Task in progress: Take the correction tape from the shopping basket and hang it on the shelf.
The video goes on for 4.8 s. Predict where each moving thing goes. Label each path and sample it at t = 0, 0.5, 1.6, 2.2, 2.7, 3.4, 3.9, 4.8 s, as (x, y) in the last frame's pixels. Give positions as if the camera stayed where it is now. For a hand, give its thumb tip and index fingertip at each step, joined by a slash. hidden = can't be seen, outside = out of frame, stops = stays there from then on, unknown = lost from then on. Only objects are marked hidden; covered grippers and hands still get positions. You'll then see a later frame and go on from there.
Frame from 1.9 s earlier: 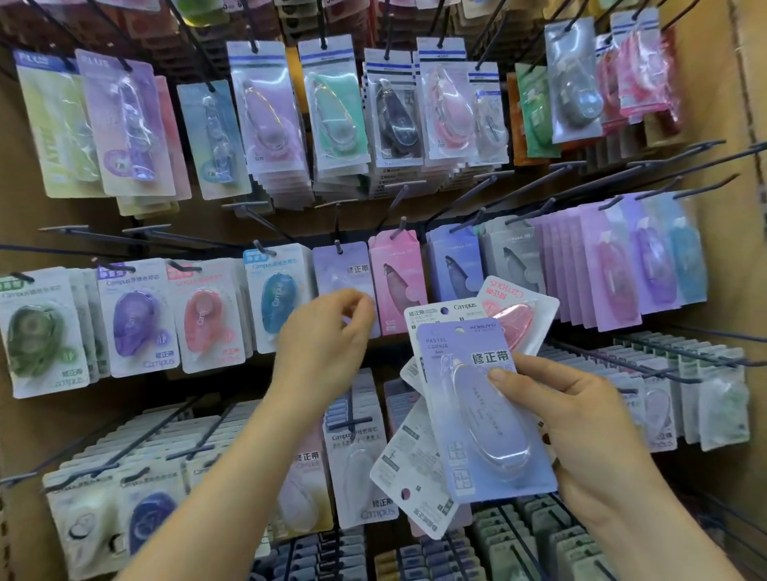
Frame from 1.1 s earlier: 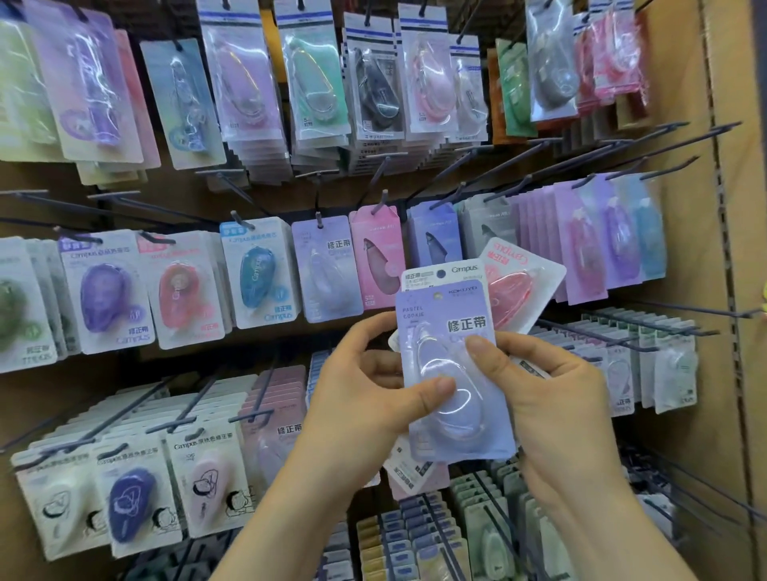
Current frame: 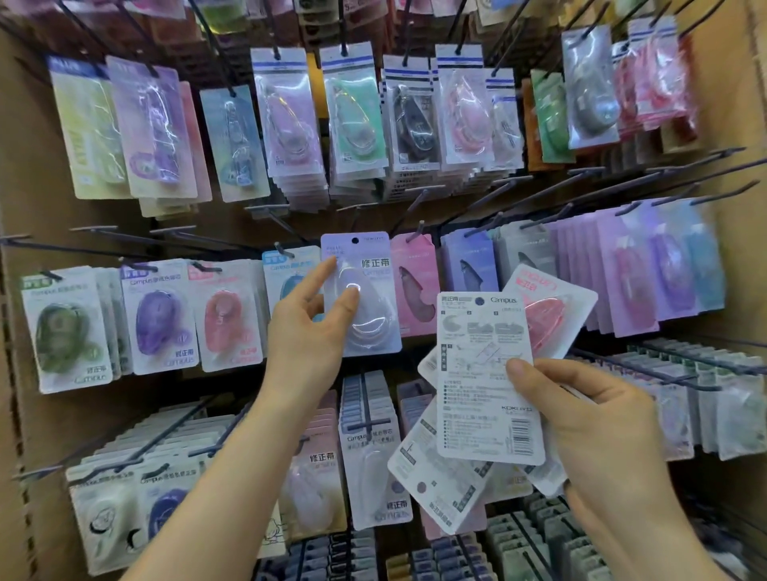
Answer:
green Campus correction tape pack: (443, 470) (430, 474) (405, 458) (461, 439) (431, 440) (319, 453) (316, 483) (236, 473)
green Campus correction tape pack: (488, 376) (472, 384) (523, 372) (516, 404) (526, 426) (454, 454) (410, 479) (337, 468)
lavender correction tape pack: (546, 470) (527, 471) (554, 470) (537, 530) (560, 539) (517, 514) (474, 526) (391, 499)
pink Campus correction tape pack: (539, 323) (516, 330) (581, 352) (561, 373) (576, 372) (505, 383) (464, 410) (379, 395)
left hand: (355, 286)/(334, 254) (380, 328)/(340, 259) (414, 472)/(401, 425) (486, 493)/(498, 435) (430, 481)/(377, 371) (322, 393)/(324, 371) (322, 393)/(334, 369) (300, 475)/(269, 396)
right hand: (509, 371)/(507, 371) (489, 375)/(493, 381) (550, 379)/(544, 380) (519, 406)/(527, 416) (545, 415)/(548, 417) (483, 444)/(487, 447) (439, 472)/(437, 470) (351, 459)/(362, 442)

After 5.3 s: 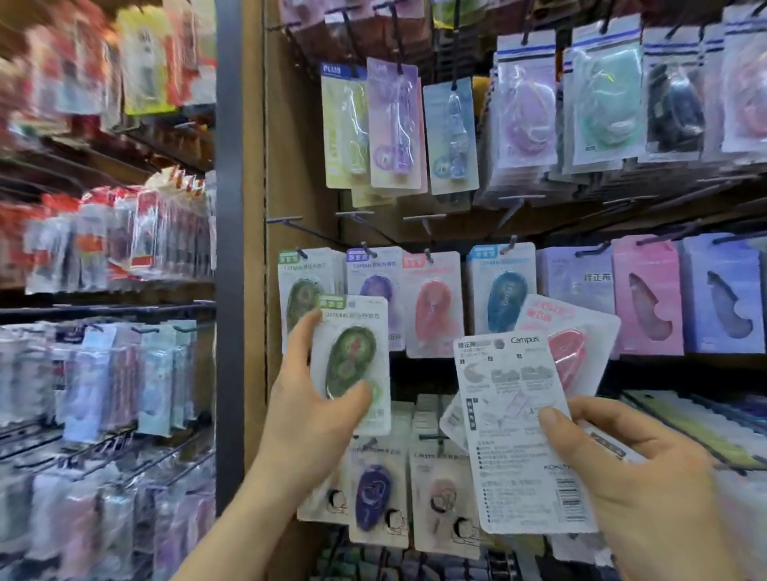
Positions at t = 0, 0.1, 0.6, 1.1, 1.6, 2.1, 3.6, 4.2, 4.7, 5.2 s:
green Campus correction tape pack: (351, 364) (312, 328) (298, 297) (304, 300) (317, 299) stops
green Campus correction tape pack: (523, 431) (496, 422) (439, 419) (434, 417) (453, 414) (459, 424) (723, 575) outside (598, 477) (337, 383)
lavender correction tape pack: (593, 453) (566, 438) (499, 429) (497, 433) (519, 427) (534, 457) outside outside outside (499, 458)
pink Campus correction tape pack: (561, 357) (535, 347) (473, 349) (469, 347) (492, 346) (515, 359) hidden outside (706, 429) (450, 401)
left hand: (366, 381)/(332, 307) (326, 344)/(289, 285) (310, 310)/(287, 259) (310, 316)/(294, 256) (327, 320)/(330, 259) (469, 428)/(429, 364) outside/(721, 540) outside/(762, 534) (557, 528)/(499, 450) (298, 350)/(290, 308)
right hand: (527, 417)/(543, 411) (502, 412)/(516, 400) (446, 407)/(452, 402) (442, 407)/(450, 406) (467, 407)/(471, 401) (487, 419)/(490, 415) (519, 480)/(545, 426) outside outside/(688, 450) (433, 534)/(523, 353)

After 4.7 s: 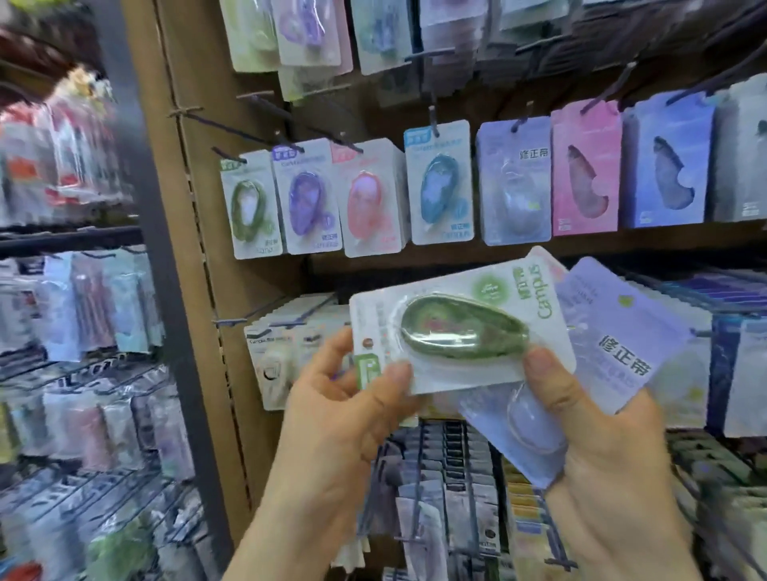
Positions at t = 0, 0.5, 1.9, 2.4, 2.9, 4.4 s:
green Campus correction tape pack: (461, 326) (244, 274) (226, 206) (239, 207) (250, 207) (251, 208)
lavender correction tape pack: (575, 371) (329, 305) (239, 256) (269, 240) (284, 246) (279, 283)
pink Campus correction tape pack: (545, 264) (319, 266) (206, 231) (250, 219) (266, 222) (349, 269)
left hand: (422, 372)/(389, 317) (205, 245)/(182, 198) (206, 169)/(199, 135) (241, 216)/(236, 195) (265, 224)/(272, 170) (288, 299)/(283, 248)
right hand: (560, 365)/(547, 294) (299, 380)/(386, 211) (218, 283)/(223, 216) (239, 254)/(281, 212) (269, 250)/(294, 195) (333, 282)/(391, 204)

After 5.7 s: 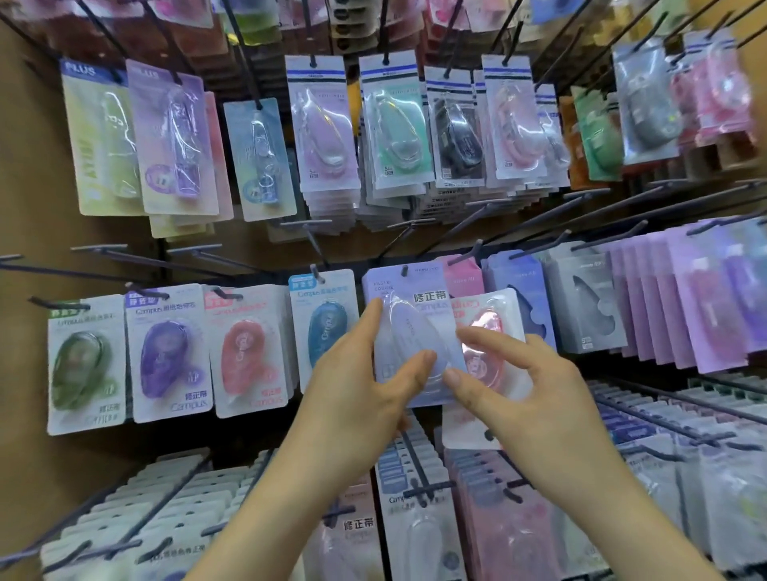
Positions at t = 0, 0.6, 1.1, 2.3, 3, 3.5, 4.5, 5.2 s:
lavender correction tape pack: (413, 333) (401, 328) (398, 319) (415, 328) stops
pink Campus correction tape pack: (485, 365) (501, 380) (508, 387) (410, 436) (208, 370) (218, 354) (247, 346) hidden
left hand: (430, 349)/(378, 283) (426, 352)/(384, 272) (428, 353)/(409, 273) (428, 457)/(392, 364) (209, 402)/(191, 332) (218, 378)/(209, 317) (266, 369)/(247, 289) outside
right hand: (446, 374)/(450, 323) (492, 385)/(539, 317) (526, 403)/(540, 330) (411, 404)/(412, 355) (207, 372)/(210, 309) (224, 353)/(225, 301) (255, 399)/(248, 352) outside

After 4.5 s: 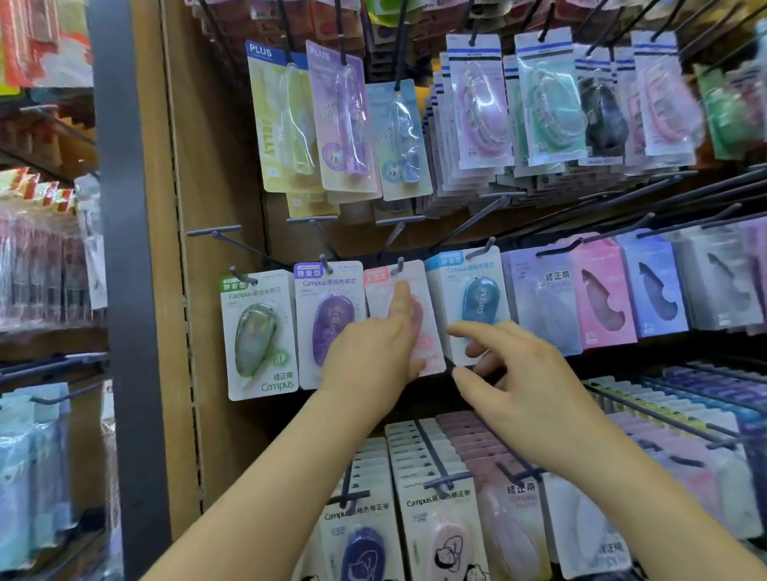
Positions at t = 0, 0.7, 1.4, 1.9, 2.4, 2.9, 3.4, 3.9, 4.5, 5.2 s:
left hand: (422, 342)/(405, 265) outside unknown
right hand: (453, 365)/(437, 321) outside unknown

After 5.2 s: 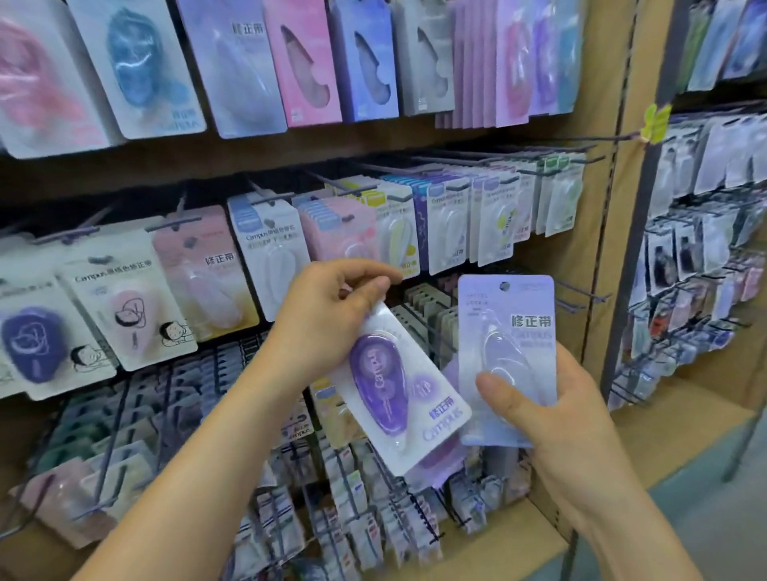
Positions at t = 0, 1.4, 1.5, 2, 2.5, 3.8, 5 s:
purple Campus correction tape on white card: (393, 386) (261, 154) (253, 154) (235, 147) (216, 147) (462, 211) (488, 144)
lavender correction tape pack: (507, 359) (252, 28) (246, 29) (234, 50) (243, 60) stops
long violet correction tape pack: (437, 455) (351, 185) (343, 183) (348, 140) (365, 122) (477, 107) (534, 57)
left hand: (383, 278)/(404, 279) outside/(222, 21) outside/(219, 29) (194, 12)/(200, 44) (203, 10)/(175, 36) (514, 88)/(476, 132) (552, 7)/(534, 13)
right hand: (475, 379)/(485, 332) (303, 51)/(320, 96) (293, 56)/(310, 98) (310, 49)/(323, 58) (343, 66)/outside (515, 131)/(516, 73) (553, 41)/(570, 7)

